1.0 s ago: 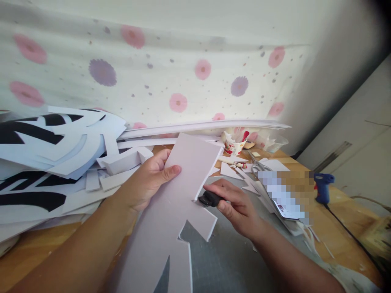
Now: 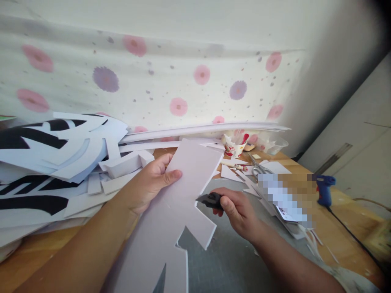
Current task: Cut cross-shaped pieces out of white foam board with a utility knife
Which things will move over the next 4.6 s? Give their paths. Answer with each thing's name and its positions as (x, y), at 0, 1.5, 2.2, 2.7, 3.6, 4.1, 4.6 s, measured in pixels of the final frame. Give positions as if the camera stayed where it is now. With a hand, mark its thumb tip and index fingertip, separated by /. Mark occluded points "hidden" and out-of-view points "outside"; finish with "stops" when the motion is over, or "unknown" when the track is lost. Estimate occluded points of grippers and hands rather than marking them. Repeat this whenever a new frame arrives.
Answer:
notched white foam board: (164, 228) (162, 222) (167, 222) (178, 218) (186, 221) (189, 224) (196, 230)
black utility knife: (213, 200) (220, 186) (226, 183) (226, 186) (225, 189) (230, 187) (245, 169)
left hand: (185, 172)/(185, 159) (187, 172)/(179, 168) (187, 173)/(181, 160) (184, 175)/(183, 162) (194, 178)/(188, 159) (196, 183)/(190, 160) (201, 189)/(195, 165)
right hand: (221, 198)/(209, 209) (196, 205)/(209, 194) (200, 197)/(210, 191) (213, 190)/(211, 176) (224, 201)/(216, 184) (226, 201)/(220, 183) (238, 177)/(230, 174)

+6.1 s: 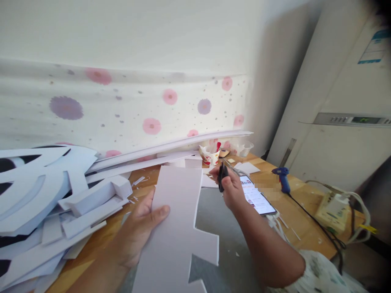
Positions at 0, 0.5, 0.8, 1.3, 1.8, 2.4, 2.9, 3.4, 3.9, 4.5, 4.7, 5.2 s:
notched white foam board: (170, 248) (169, 252) (173, 253) (167, 242) (163, 247) (160, 247) (161, 240) (158, 244) (161, 246) (159, 237) (148, 232) (150, 274)
black utility knife: (222, 176) (209, 193) (213, 190) (222, 177) (216, 184) (216, 185) (208, 191) (210, 191) (212, 192) (208, 193) (207, 185) (195, 210)
left hand: (173, 209)/(170, 183) (173, 210)/(171, 183) (176, 212)/(171, 186) (177, 205)/(171, 180) (177, 208)/(171, 182) (173, 205)/(170, 186) (171, 200)/(166, 185) (172, 201)/(166, 188) (172, 197)/(170, 185) (172, 197)/(168, 185) (165, 194)/(160, 184) (158, 206)/(158, 189)
right hand: (223, 177)/(209, 176) (206, 209)/(202, 195) (210, 203)/(207, 190) (216, 175)/(206, 175) (202, 184)/(204, 185) (200, 185)/(203, 186) (189, 202)/(194, 204) (191, 199)/(195, 203) (192, 198)/(199, 202) (190, 197)/(196, 202) (198, 191)/(194, 191) (195, 227)/(188, 209)

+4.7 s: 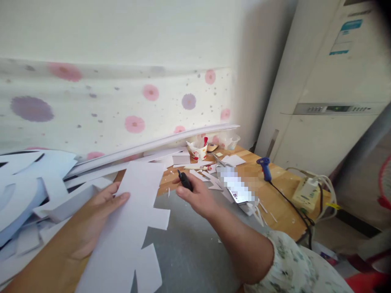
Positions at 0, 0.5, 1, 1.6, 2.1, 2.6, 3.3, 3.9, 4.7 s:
notched white foam board: (125, 232) (130, 266) (131, 263) (133, 266) (131, 265) (130, 268) (134, 263) (136, 255) (122, 263)
black utility knife: (186, 181) (172, 207) (175, 203) (174, 204) (199, 174) (171, 208) (180, 189) (181, 178) (190, 186)
left hand: (141, 193)/(140, 184) (133, 206)/(137, 189) (133, 219)/(140, 191) (138, 220)/(143, 191) (135, 221)/(142, 192) (135, 222)/(142, 193) (139, 221)/(148, 194) (144, 214)/(147, 192) (142, 217)/(143, 194)
right hand: (174, 188)/(175, 188) (168, 223)/(168, 205) (168, 220)/(171, 202) (166, 224)/(170, 203) (195, 179)/(191, 179) (164, 226)/(170, 206) (175, 202)/(175, 189) (174, 183)/(175, 178) (178, 184)/(176, 183)

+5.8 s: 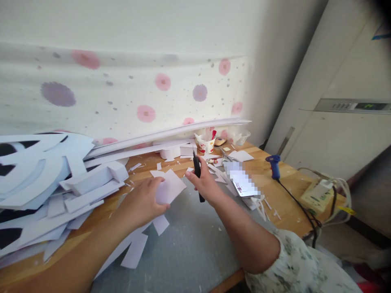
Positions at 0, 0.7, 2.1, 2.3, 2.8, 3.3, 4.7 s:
notched white foam board: (147, 218) (126, 240) (124, 243) stops
black utility knife: (198, 175) (227, 177) (222, 223) (219, 223) (218, 226) (220, 237) (218, 225)
left hand: (166, 202)/(165, 182) (166, 224)/(179, 219) (178, 239)/(185, 223) (178, 238)/(185, 222) (175, 237)/(185, 220) stops
right hand: (184, 175)/(193, 158) (209, 185)/(209, 179) (195, 211)/(188, 200) (194, 211)/(186, 200) (196, 214)/(186, 202) (199, 221)/(188, 206) (196, 216)/(188, 202)

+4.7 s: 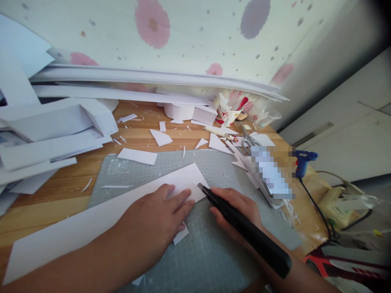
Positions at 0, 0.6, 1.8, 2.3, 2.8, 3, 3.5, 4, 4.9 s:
notched white foam board: (107, 220) (107, 220) (115, 220) (64, 235) (158, 217) (176, 216) (181, 205) (180, 185) (180, 185)
black utility knife: (246, 228) (256, 250) outside (251, 248) (232, 216) (231, 209) (281, 220) (285, 251) (250, 255)
left hand: (182, 221)/(191, 204) (175, 215)/(191, 203) (194, 251)/(211, 201) outside/(254, 252) outside (173, 257)/(221, 266) (166, 244)/(186, 215) (173, 216)/(178, 205) (162, 229)/(180, 212)
right hand: (215, 209)/(209, 191) (224, 223)/(216, 208) (269, 262)/(234, 237) unknown

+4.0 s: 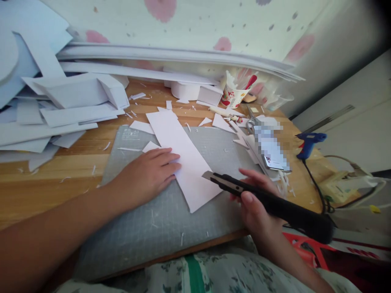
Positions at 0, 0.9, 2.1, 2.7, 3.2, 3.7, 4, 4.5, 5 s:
black utility knife: (269, 203) (237, 203) (242, 229) (250, 249) (260, 222) (235, 207) (235, 208) (232, 218) (244, 248)
left hand: (174, 174)/(180, 169) (166, 183)/(181, 173) (176, 189)/(181, 173) (173, 182)/(182, 172) (173, 182)/(182, 173) (172, 183)/(182, 172) (173, 183)/(182, 172) (177, 183)/(180, 173) (176, 182)/(181, 172)
right hand: (239, 192)/(238, 176) (206, 188)/(202, 174) (215, 213)/(207, 194) (232, 237)/(221, 213) (225, 200)/(220, 184) (206, 191)/(201, 175) (204, 191)/(200, 175) (207, 199)/(198, 183) (227, 232)/(218, 211)

